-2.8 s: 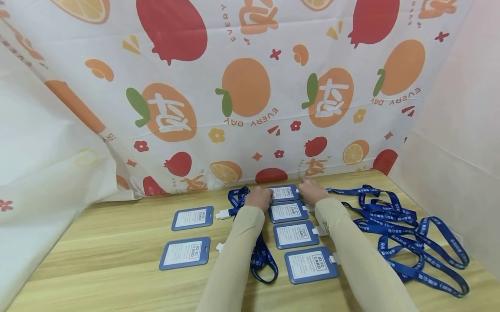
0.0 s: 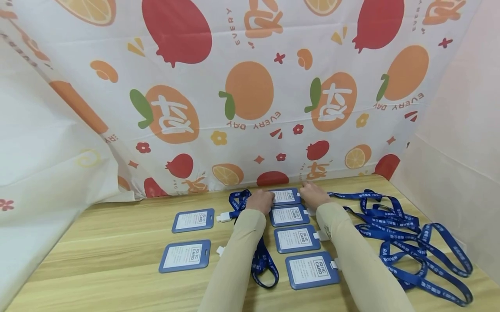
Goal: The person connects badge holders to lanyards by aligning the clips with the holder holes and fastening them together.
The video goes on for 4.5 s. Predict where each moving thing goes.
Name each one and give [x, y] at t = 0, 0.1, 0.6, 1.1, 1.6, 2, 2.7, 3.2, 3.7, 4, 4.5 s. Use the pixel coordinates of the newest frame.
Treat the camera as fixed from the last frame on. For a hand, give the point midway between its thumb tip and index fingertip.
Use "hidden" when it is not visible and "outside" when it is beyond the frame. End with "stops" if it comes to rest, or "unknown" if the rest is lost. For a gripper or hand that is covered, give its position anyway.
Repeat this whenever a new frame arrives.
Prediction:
left hand: [260, 201] [260, 201] [261, 200] [261, 201] [261, 201] [261, 201] [261, 200] [261, 201] [261, 201] [262, 199] [260, 190]

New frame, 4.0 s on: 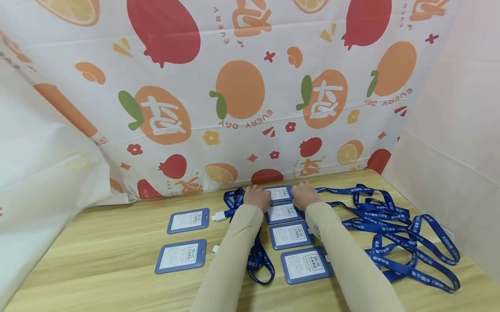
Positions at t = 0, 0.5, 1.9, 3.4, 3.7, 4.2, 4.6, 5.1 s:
blue lanyard with white clip: [259, 257] [259, 257] [259, 257] [259, 257] [259, 257] [255, 266] [257, 268] [255, 227]
left hand: [256, 197] [254, 189] [159, 244] [162, 250] [162, 251] [162, 252] [165, 258] [167, 263]
right hand: [282, 196] [283, 188] [298, 212] [213, 245] [204, 247] [199, 244] [199, 249] [203, 257]

